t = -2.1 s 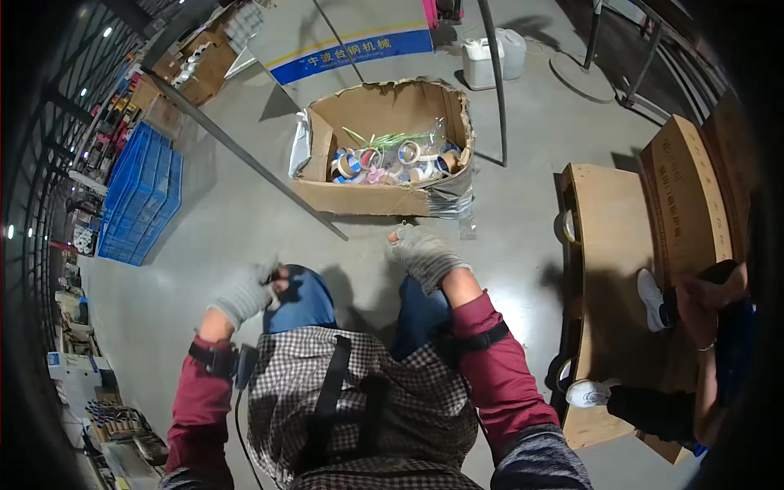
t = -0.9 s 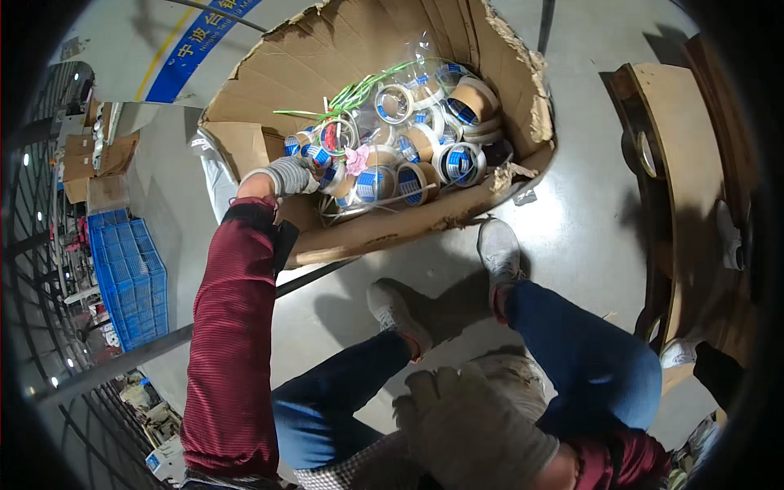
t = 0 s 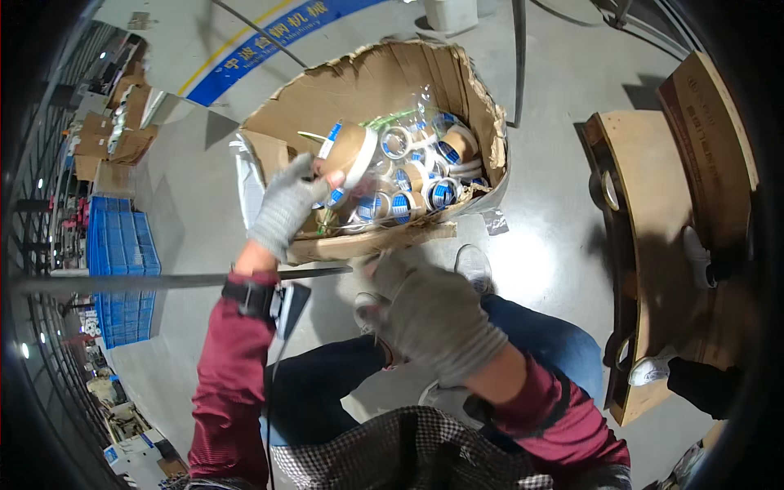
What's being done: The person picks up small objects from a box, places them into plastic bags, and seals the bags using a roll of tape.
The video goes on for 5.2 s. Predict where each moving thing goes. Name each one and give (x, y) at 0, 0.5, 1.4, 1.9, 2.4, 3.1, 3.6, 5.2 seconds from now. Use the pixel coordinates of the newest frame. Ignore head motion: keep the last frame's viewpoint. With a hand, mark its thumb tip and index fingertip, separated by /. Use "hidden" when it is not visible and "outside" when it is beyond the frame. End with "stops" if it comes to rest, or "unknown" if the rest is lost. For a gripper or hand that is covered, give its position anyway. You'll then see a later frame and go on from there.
brown cardboard tape roll with blue-and-white lining: (347, 154) (286, 310) (285, 266) (299, 255) (295, 254) (293, 262) (308, 271) (202, 465)
left hand: (337, 180)/(324, 175) (327, 342)/(314, 313) (303, 287)/(311, 276) (316, 285)/(309, 269) (319, 286)/(305, 268) (308, 284)/(302, 275) (309, 293)/(311, 276) (207, 473)/(206, 467)
right hand: (369, 310)/(386, 291) (312, 333)/(315, 318) (321, 299)/(317, 281) (331, 267)/(331, 267) (319, 271)/(331, 256) (323, 267)/(334, 241) (338, 242)/(341, 243) (670, 230)/(669, 234)

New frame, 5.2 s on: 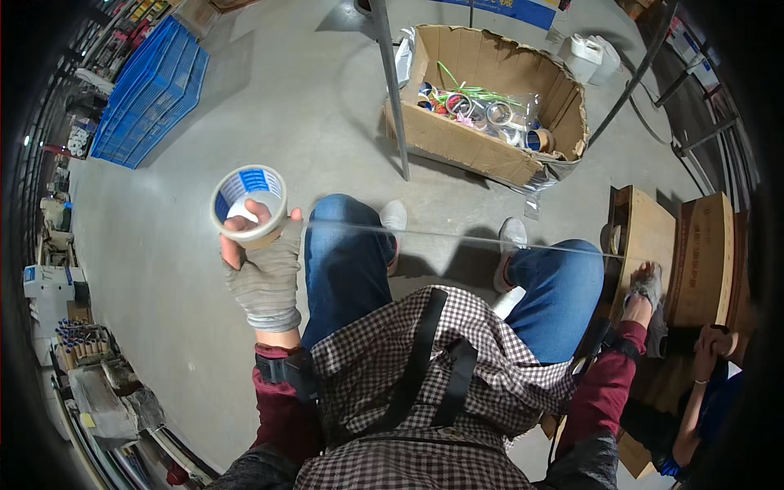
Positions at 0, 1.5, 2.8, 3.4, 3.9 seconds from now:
brown cardboard tape roll with blue-and-white lining: (250, 207) (286, 224) (332, 228) (307, 224) (242, 223)
left hand: (219, 240)/(228, 228) (244, 244)/(252, 215) (274, 250)/(290, 214) (255, 241)/(268, 194) (193, 251)/(198, 199)
right hand: (652, 258)/(650, 261) (621, 206)/(620, 194) (420, 237)/(418, 212) (487, 223)/(481, 228) (619, 204)/(613, 208)

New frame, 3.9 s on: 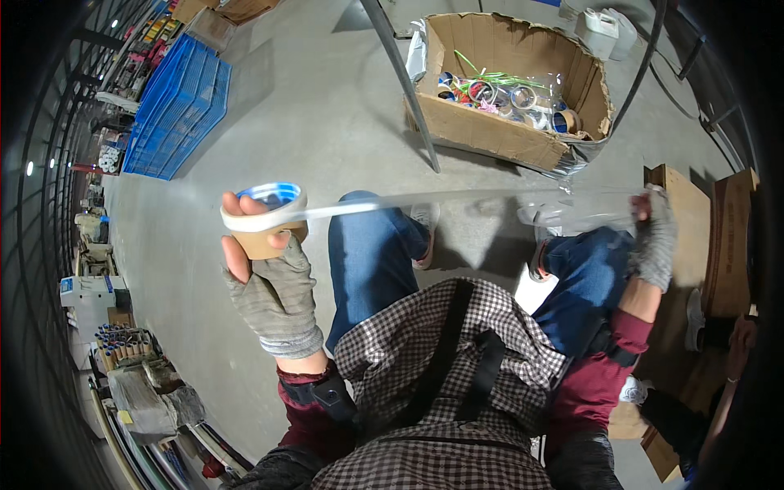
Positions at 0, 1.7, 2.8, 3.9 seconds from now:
brown cardboard tape roll with blue-and-white lining: (266, 219) (374, 219) (368, 219) (356, 218)
left hand: (221, 246)/(224, 200) (326, 235)/(341, 195) (322, 236)/(337, 194) (312, 233)/(327, 192)
right hand: (653, 186)/(647, 190) (436, 233)/(442, 207) (421, 241)/(421, 206) (460, 236)/(458, 221)

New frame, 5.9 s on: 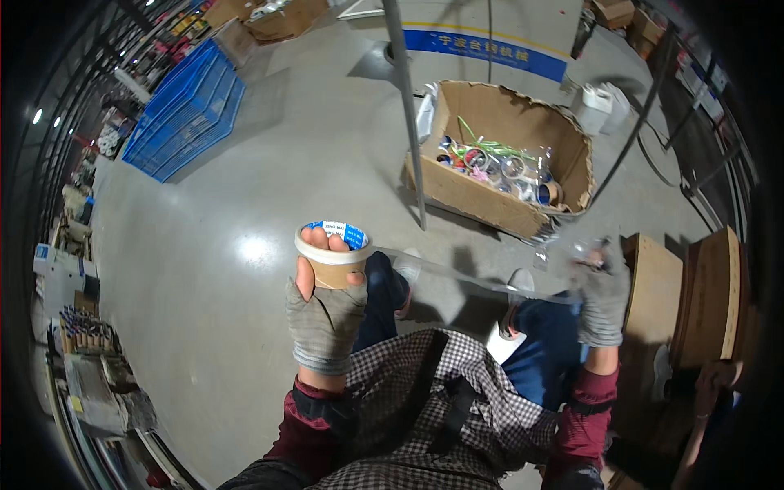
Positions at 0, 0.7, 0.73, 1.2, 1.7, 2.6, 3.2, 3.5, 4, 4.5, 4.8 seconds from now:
brown cardboard tape roll with blue-and-white lining: (333, 254) (350, 261) (344, 260) (344, 256) (358, 261) (385, 265) (375, 259) (410, 268) (347, 248) (368, 262) (296, 248)
left hand: (292, 265)/(304, 233) (306, 270)/(324, 240) (302, 269)/(318, 238) (307, 265)/(319, 234) (313, 268)/(331, 239) (342, 269)/(364, 239) (333, 267)/(348, 238) (363, 273)/(384, 243) (299, 262)/(320, 225) (327, 267)/(346, 238) (258, 260)/(266, 230)
right hand: (578, 264)/(586, 255) (545, 274)/(546, 263) (563, 270)/(564, 259) (598, 267)/(605, 245) (509, 287)/(506, 259) (455, 302)/(458, 274) (561, 274)/(564, 273) (465, 286)/(465, 263) (579, 275)/(578, 267) (509, 297)/(511, 285) (665, 286)/(657, 287)

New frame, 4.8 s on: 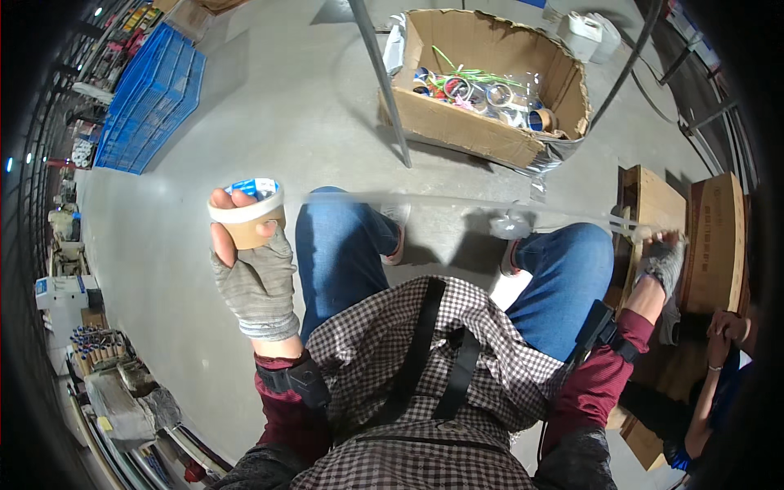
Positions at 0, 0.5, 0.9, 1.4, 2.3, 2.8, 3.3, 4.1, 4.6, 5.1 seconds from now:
brown cardboard tape roll with blue-and-white lining: (247, 212) (348, 214) (293, 215) (289, 210) (262, 215) (353, 217) (284, 213) (340, 217) (276, 202) (374, 230)
left hand: (209, 235)/(212, 199) (292, 229)/(307, 193) (253, 229)/(262, 194) (247, 228)/(254, 190) (229, 233)/(230, 199) (311, 235)/(322, 198) (244, 230)/(251, 195) (295, 241)/(308, 193) (242, 230)/(243, 193) (359, 256)/(384, 211)
right hand: (676, 222)/(667, 222) (457, 226)/(472, 182) (564, 210)/(561, 211) (610, 217)/(612, 205) (672, 235)/(664, 238) (420, 233)/(433, 194) (621, 219)/(614, 228) (413, 264)/(412, 247) (671, 241)/(664, 232) (534, 247)/(535, 245)

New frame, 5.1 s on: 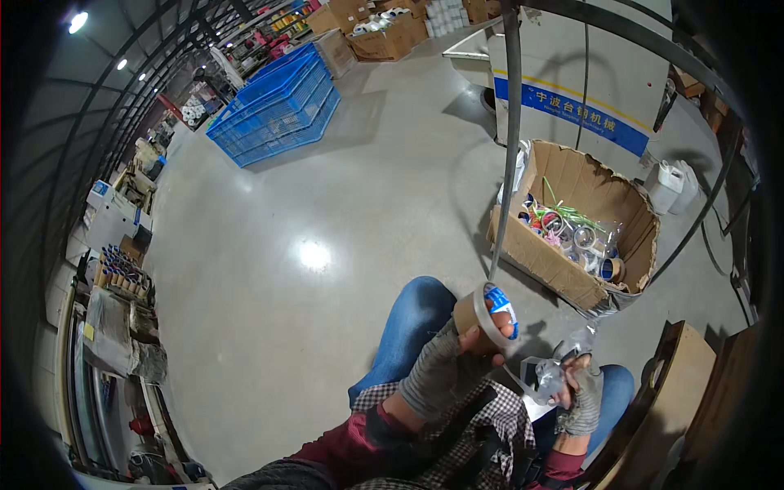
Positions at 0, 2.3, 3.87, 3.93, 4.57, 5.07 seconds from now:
brown cardboard tape roll with blue-and-white lining: (485, 318) (441, 287) (483, 315) (501, 329) (428, 285) (505, 337)
left hand: (473, 332)/(493, 308) (407, 288)/(425, 265) (442, 310)/(468, 283) (456, 322)/(485, 294) (386, 284)/(419, 265) (454, 332)/(492, 304)
right hand: (576, 369)/(577, 370) (661, 384)/(653, 380) (572, 377)/(613, 330) (529, 372)/(575, 322) (671, 422)/(673, 410) (523, 374)/(557, 323)

